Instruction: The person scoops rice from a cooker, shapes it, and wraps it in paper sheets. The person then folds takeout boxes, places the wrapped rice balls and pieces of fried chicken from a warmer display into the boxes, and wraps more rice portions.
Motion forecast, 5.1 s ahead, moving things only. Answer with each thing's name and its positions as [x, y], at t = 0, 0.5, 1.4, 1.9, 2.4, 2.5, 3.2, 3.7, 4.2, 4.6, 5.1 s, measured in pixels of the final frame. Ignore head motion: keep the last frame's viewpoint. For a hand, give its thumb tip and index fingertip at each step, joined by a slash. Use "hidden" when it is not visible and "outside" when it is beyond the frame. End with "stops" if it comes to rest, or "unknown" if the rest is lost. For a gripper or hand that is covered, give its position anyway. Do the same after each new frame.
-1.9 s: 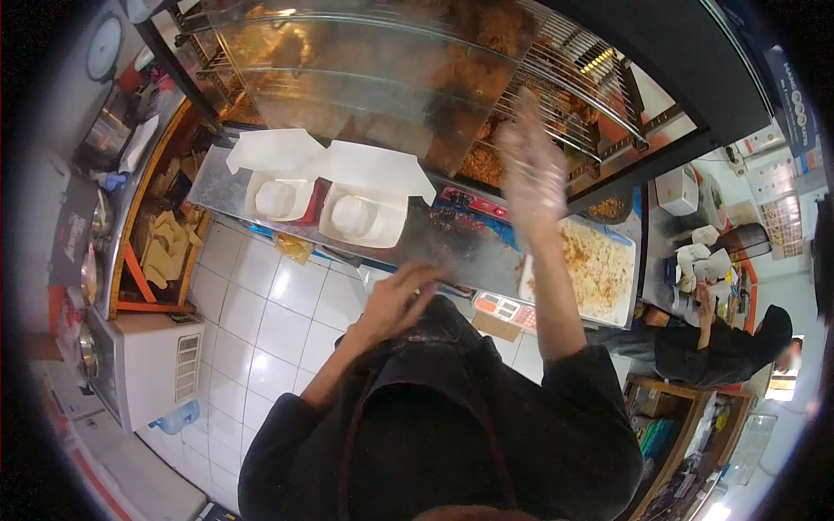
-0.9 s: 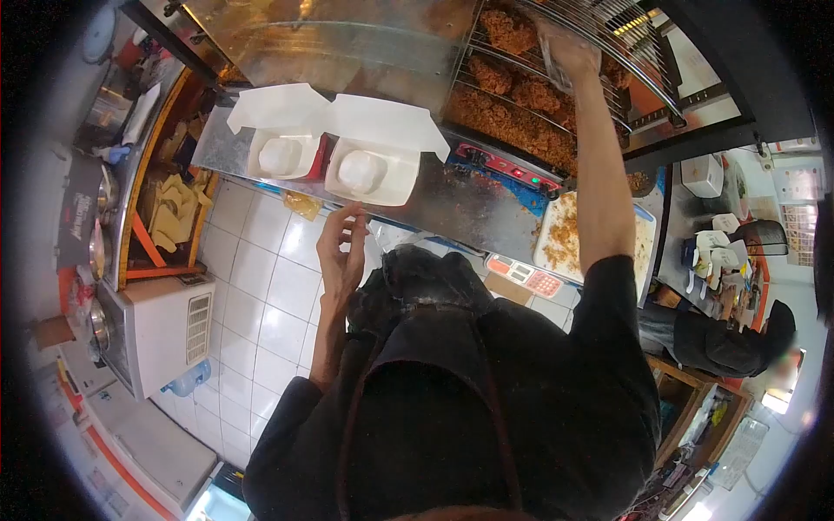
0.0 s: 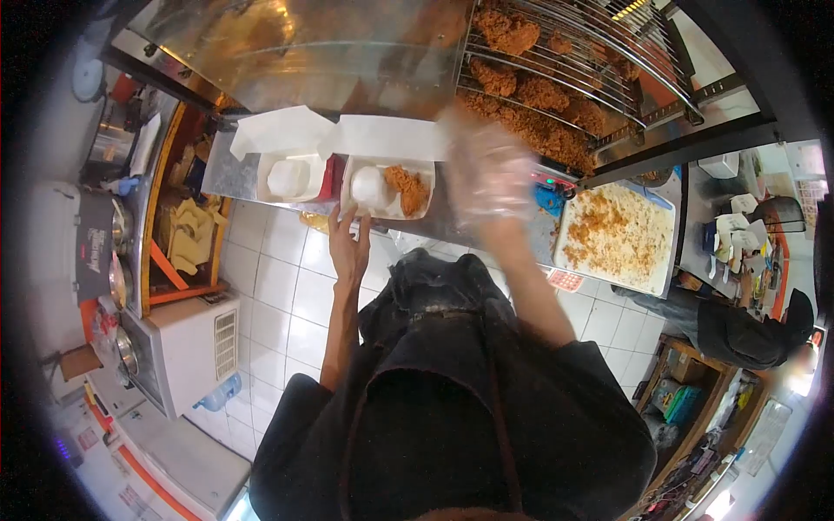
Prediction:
white and red takeout box: [292, 165] [292, 165] [292, 165] [292, 165] [292, 165] [292, 165] [292, 165] [292, 165] [303, 161] [316, 168] [309, 167]
fried chicken piece: hidden [564, 63] [314, 173] [314, 173] [314, 173] [314, 173] [314, 173] [314, 173] [324, 169] [333, 180] [336, 186]
printed order receipt: hidden hidden hidden outside [386, 178] [381, 177] [379, 178] [379, 178] [378, 180] [370, 183] [376, 177]
sliding glass warmer door: [332, 55] [332, 55] [293, 48] [336, 68] stops
left hand: [367, 217]/[355, 207] [340, 222]/[331, 214] unknown
right hand: [448, 144]/[463, 124] [516, 70]/[526, 45] [390, 145]/[388, 125] [427, 188]/[433, 173] [487, 215]/[491, 189] [535, 224]/[508, 190] [608, 306]/[594, 281] [598, 167]/[597, 156] [437, 187]/[452, 184] [427, 179]/[435, 189] [438, 190]/[437, 190]

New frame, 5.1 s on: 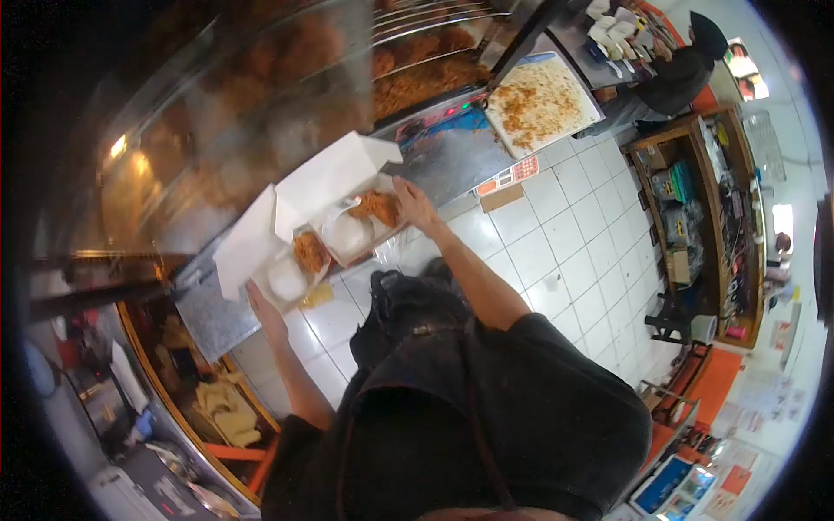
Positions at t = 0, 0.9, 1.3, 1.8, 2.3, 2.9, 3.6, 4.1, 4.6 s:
white and red takeout box: [276, 258] [524, 136] [573, 55] [575, 40] [568, 28] [576, 26] [576, 26] [576, 26] hidden
white and red takeout box: [349, 208] [612, 142] [650, 123] [622, 92] [588, 69] [596, 61] [596, 61] [596, 61] hidden
fried chicken piece: [378, 207] [617, 156] [651, 136] [627, 104] [593, 76] [617, 74] hidden hidden hidden
fried chicken piece: [310, 253] [530, 150] [574, 65] [573, 48] hidden hidden hidden hidden hidden
printed order receipt: [341, 212] [602, 134] [640, 127] [612, 88] [581, 64] hidden hidden hidden hidden
left hand: [250, 284]/[248, 280] [500, 140]/[484, 143] [557, 51]/[545, 52] [563, 33]/[551, 35] [563, 42]/[549, 39] [565, 139]/[562, 151] [388, 328]/[364, 336] [395, 368]/[388, 378] [324, 370]/[318, 376]
right hand: [396, 179]/[391, 182] [638, 149]/[619, 149] [666, 135]/[653, 137] [640, 100]/[628, 101] [604, 68]/[599, 73] [628, 108]/[626, 105] [493, 104]/[479, 92] unknown

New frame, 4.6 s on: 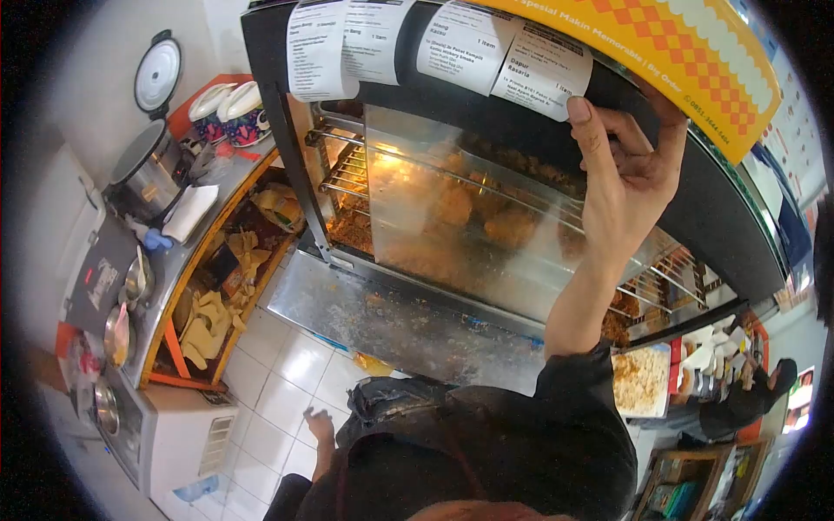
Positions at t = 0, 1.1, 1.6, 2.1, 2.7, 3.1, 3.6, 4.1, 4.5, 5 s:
left hand: [324, 411]/[313, 408] [318, 405]/[306, 401] [322, 412]/[308, 407] [322, 411]/[310, 407] [321, 411]/[308, 407] [320, 410]/[310, 407] [267, 408]/[262, 404] [180, 303]/[171, 296] [124, 291]/[116, 292] [118, 237]/[111, 237]
right hand: [573, 108]/[630, 84] [592, 102]/[657, 75] [594, 99]/[654, 71] [592, 110]/[631, 84] [592, 107]/[634, 80] [591, 105]/[634, 84] [490, 225]/[539, 216] [175, 220]/[176, 206] [157, 242]/[154, 228] [124, 175]/[127, 177]

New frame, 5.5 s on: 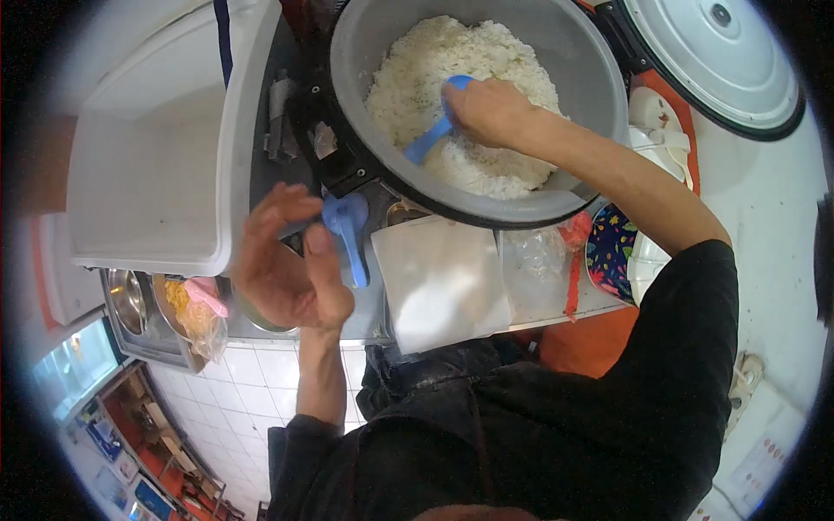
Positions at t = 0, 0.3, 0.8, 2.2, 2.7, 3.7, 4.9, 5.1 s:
blue rice mold scoop: [446, 111] [484, 105] [502, 49] [454, 160] [474, 155] [508, 112] [443, 279] [445, 283]
left hand: [316, 225]/[271, 207] [346, 84]/[308, 55] [366, 72]/[341, 51] [352, 89]/[334, 70] [353, 87]/[333, 71] [343, 86]/[328, 70] [420, 321]/[401, 277] [419, 318]/[402, 273]
right hand: [450, 128]/[465, 113] [439, 143]/[452, 132] [511, 93]/[506, 52] [513, 160]/[487, 143] [537, 157]/[500, 148] [558, 136]/[533, 134] [446, 296]/[457, 268] [452, 298]/[458, 272]

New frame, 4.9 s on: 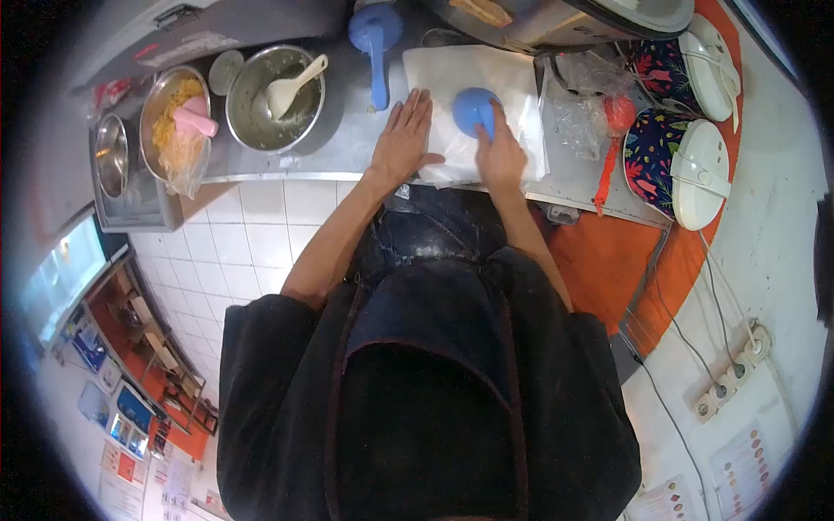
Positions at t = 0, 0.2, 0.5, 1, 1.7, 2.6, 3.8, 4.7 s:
blue rice mold scoop: [476, 113] [478, 115] [517, 113] hidden hidden hidden hidden hidden
white wrapping paper sheet: [472, 115] [472, 115] [472, 115] [472, 115] [477, 117] [472, 125] [472, 125] [470, 135]
molded rice portion: hidden hidden [482, 122] [482, 122] [482, 122] [466, 146] stops
left hand: [439, 160]/[428, 102] [439, 157]/[429, 99] [441, 158]/[428, 108] [456, 173]/[457, 154] [454, 175]/[451, 170] [428, 189]/[424, 181] [436, 193]/[436, 184] [439, 189]/[435, 178]
right hand: [476, 134]/[494, 105] [483, 135]/[495, 107] [528, 135]/[547, 105] [637, 3]/outside [511, 188]/[509, 175] [506, 195]/[507, 188] [522, 198]/[522, 196] [486, 209]/[492, 179]

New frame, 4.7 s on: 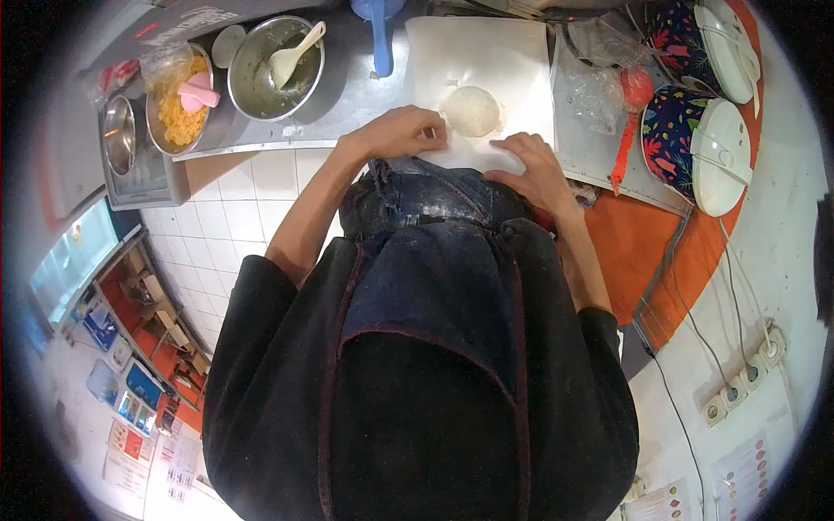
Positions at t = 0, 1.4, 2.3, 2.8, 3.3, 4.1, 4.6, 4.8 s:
white wrapping paper sheet: [477, 102] [478, 100] [467, 112] [465, 116] [468, 119] [472, 117] [466, 110] [464, 105]
molded rice portion: [470, 111] [471, 112] [473, 103] hidden hidden [477, 96] [470, 93] [468, 88]
left hand: [443, 155]/[439, 143] [442, 142]/[436, 137] [459, 147]/[485, 118] [452, 157]/[478, 131] [458, 132]/[479, 102] [437, 91]/[439, 84] [438, 104]/[447, 81] [436, 103]/[446, 81]
right hand: [493, 176]/[499, 145] [499, 161]/[499, 152] [493, 58]/[498, 43] [488, 125]/[488, 114] [478, 139]/[488, 105] [506, 116]/[506, 104] [463, 89]/[488, 94] [454, 81]/[489, 80]

